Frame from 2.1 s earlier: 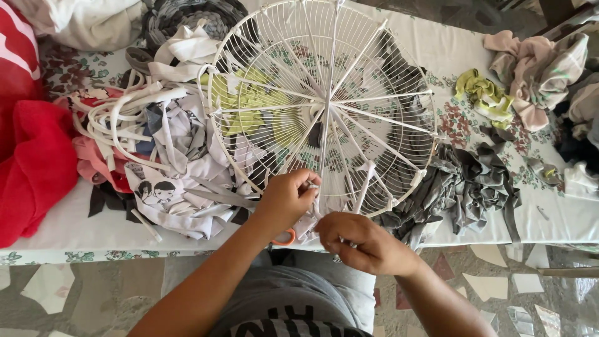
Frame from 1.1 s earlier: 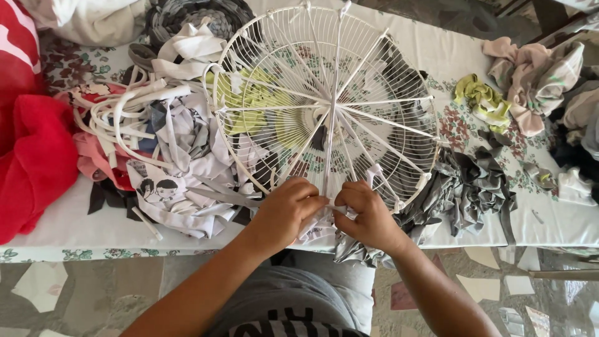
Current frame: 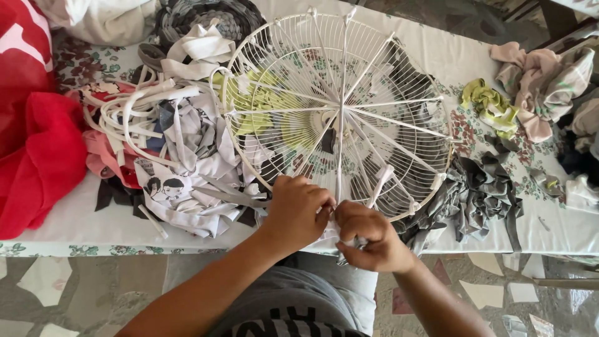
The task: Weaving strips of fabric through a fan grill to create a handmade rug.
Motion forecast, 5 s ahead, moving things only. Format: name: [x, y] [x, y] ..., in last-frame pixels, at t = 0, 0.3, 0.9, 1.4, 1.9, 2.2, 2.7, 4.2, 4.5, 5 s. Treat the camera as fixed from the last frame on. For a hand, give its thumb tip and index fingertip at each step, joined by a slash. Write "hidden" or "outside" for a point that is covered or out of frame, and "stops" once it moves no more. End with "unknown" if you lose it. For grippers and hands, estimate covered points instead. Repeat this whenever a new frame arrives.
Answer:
white round wire fan grill: [337, 117] [337, 117] [339, 119] [339, 119] [342, 121] [342, 120] [342, 123] [339, 126] [342, 127] [346, 135]
white fabric strip: [378, 190] [383, 190] [381, 196] [385, 193] [378, 218] [386, 210] [361, 227] [372, 212] [371, 218] [345, 220]
left hand: [329, 211]/[329, 208] [338, 218]/[339, 215] [343, 213]/[343, 210] [342, 223]/[343, 211] [347, 228]/[342, 219] [345, 223]/[341, 218] [344, 232]/[337, 225] [328, 227]/[332, 214] [325, 233]/[334, 215] [335, 232]/[329, 229]
right hand: [335, 247]/[346, 247] [347, 239]/[358, 237] [346, 260]/[358, 258] [359, 253]/[374, 257] [379, 215]/[390, 221] [363, 220]/[377, 225] [371, 223]/[390, 239] [321, 255]/[337, 266] [321, 264]/[335, 274] [351, 218]/[342, 212]

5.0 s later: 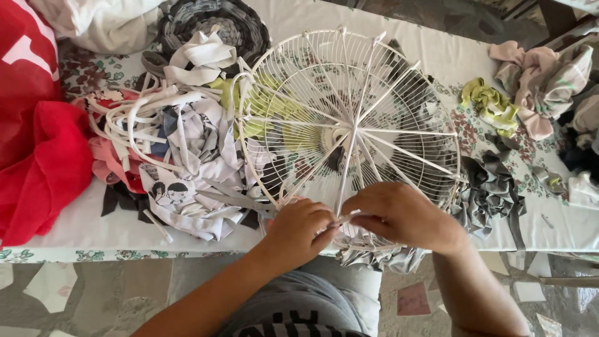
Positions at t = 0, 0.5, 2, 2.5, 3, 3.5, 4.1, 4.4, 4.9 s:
white fabric strip: [348, 219] [354, 204] [334, 191] [322, 238] [301, 217] [308, 245] [312, 243] [291, 218] [306, 239]
left hand: [339, 231]/[333, 228] [323, 206]/[319, 206] [324, 222]/[322, 211] [320, 262]/[298, 280] [292, 219]/[290, 213] [312, 253]/[310, 245] [323, 255]/[310, 249] [301, 222]/[295, 233] [321, 242]/[312, 240]
right hand: [354, 217]/[346, 211] [358, 205]/[350, 197] [322, 212]/[324, 214] [335, 189]/[332, 197] [335, 195]/[322, 194] [310, 195]/[331, 211] [317, 188]/[333, 205] [315, 214]/[308, 211] [315, 223]/[314, 221]

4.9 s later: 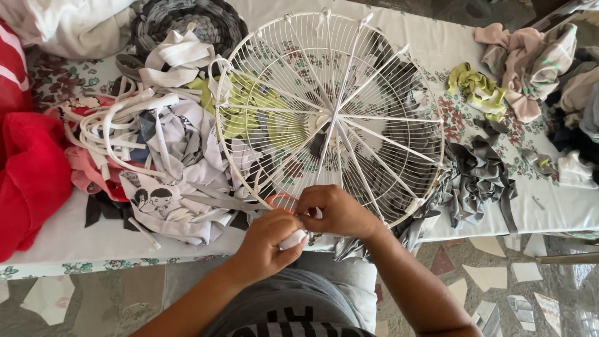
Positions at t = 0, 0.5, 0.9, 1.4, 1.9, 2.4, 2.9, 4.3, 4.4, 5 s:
white fabric strip: [293, 239] [295, 229] [293, 231] [295, 250] [301, 265] [287, 183] [344, 171] [341, 200] stops
orange-handled scissors: [250, 208] [250, 208] [250, 208] [250, 208] [250, 208] [250, 208] [250, 208] [252, 215] [249, 218] [315, 200]
left hand: [307, 241]/[298, 240] [300, 234]/[299, 214] [292, 238]/[288, 221] [311, 247]/[304, 244] [312, 262]/[306, 263] [302, 152]/[294, 142] [305, 232]/[307, 213] [237, 213]/[240, 202] [233, 217]/[236, 207] [296, 174]/[290, 177]
right hand: [303, 222]/[301, 220] [301, 206]/[294, 195] [302, 219]/[297, 215] [290, 203]/[310, 210] [302, 187]/[316, 202] [309, 204]/[293, 203] [376, 217]/[366, 224] [343, 219]/[332, 200] [360, 200]/[351, 185] [341, 222]/[336, 191]

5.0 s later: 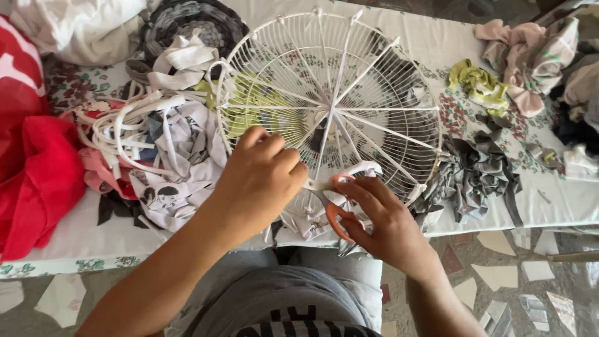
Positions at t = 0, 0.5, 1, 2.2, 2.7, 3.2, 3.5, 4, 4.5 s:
white fabric strip: [360, 170] [348, 191] [339, 173] [342, 171] [291, 157] [273, 159] [319, 108] [286, 124] [331, 135]
orange-handled scissors: [316, 187] [394, 183] [373, 209] [327, 206] [226, 224] [228, 206] stops
left hand: [297, 170]/[291, 173] [318, 223]/[312, 209] [314, 190]/[312, 184] [318, 174]/[317, 172] [255, 141]/[272, 137] [248, 155]/[266, 150] [209, 117]/[214, 115] [237, 140]/[230, 136] [263, 178]/[262, 172]
right hand: [342, 217]/[337, 186] [402, 215]/[405, 172] [396, 233]/[381, 198] [340, 228]/[335, 203] [235, 212]/[227, 198] [279, 191]/[277, 155] [413, 113]/[395, 98] [326, 106]/[319, 88] [269, 178]/[252, 169]

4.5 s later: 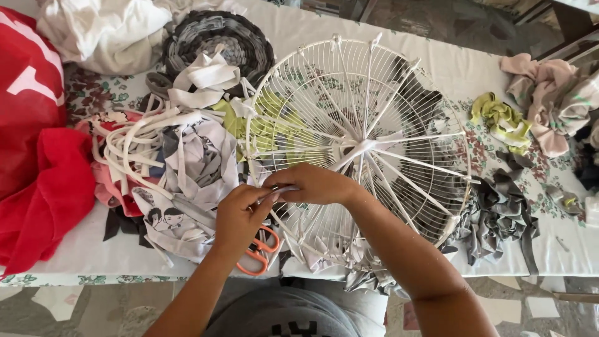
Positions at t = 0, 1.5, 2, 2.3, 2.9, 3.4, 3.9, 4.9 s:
white round wire fan grill: [358, 153] [358, 153] [358, 153] [358, 153] [358, 153] [358, 153] [358, 153] [341, 165]
white fabric strip: [346, 160] [355, 160] [351, 166] [351, 173] [348, 171] [349, 172] [347, 173] [343, 181]
left hand: [275, 198]/[273, 192] [260, 218]/[261, 214] [274, 204]/[272, 203] [268, 215]/[274, 199] [272, 202]/[276, 196] [268, 207]/[268, 203] [268, 213]/[266, 213] [262, 242]/[253, 248]
right hand: [281, 200]/[264, 189] [292, 197]/[291, 201] [277, 217]/[272, 209] [279, 211]/[273, 212] [281, 202]/[280, 204] [276, 208]/[279, 203] [281, 214]/[277, 209] [413, 137]/[401, 135]

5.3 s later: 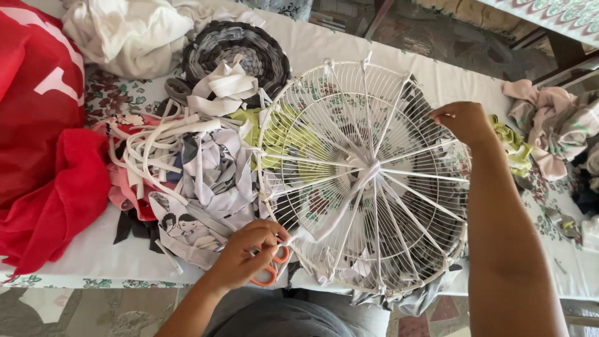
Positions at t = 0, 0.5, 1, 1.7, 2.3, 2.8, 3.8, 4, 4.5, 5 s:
white fabric strip: [344, 205] [334, 196] [354, 175] [357, 175] [357, 170] [337, 214] [356, 197] stops
left hand: [273, 252]/[270, 257] [278, 254]/[278, 254] [278, 259]/[274, 261] [276, 258]/[273, 256] [274, 257]/[271, 257] [279, 242]/[273, 236] [276, 237]/[273, 229] [277, 240]/[277, 230] [274, 239]/[268, 232] [282, 233]/[276, 228]
right hand: [437, 121]/[433, 116] [378, 164]/[370, 159] [425, 107]/[425, 107] [439, 109]/[439, 112] [438, 108]/[437, 102] [352, 199]/[339, 194] [283, 229]/[281, 225] [286, 230]/[282, 226] [288, 223]/[284, 221] [292, 224]/[285, 219]

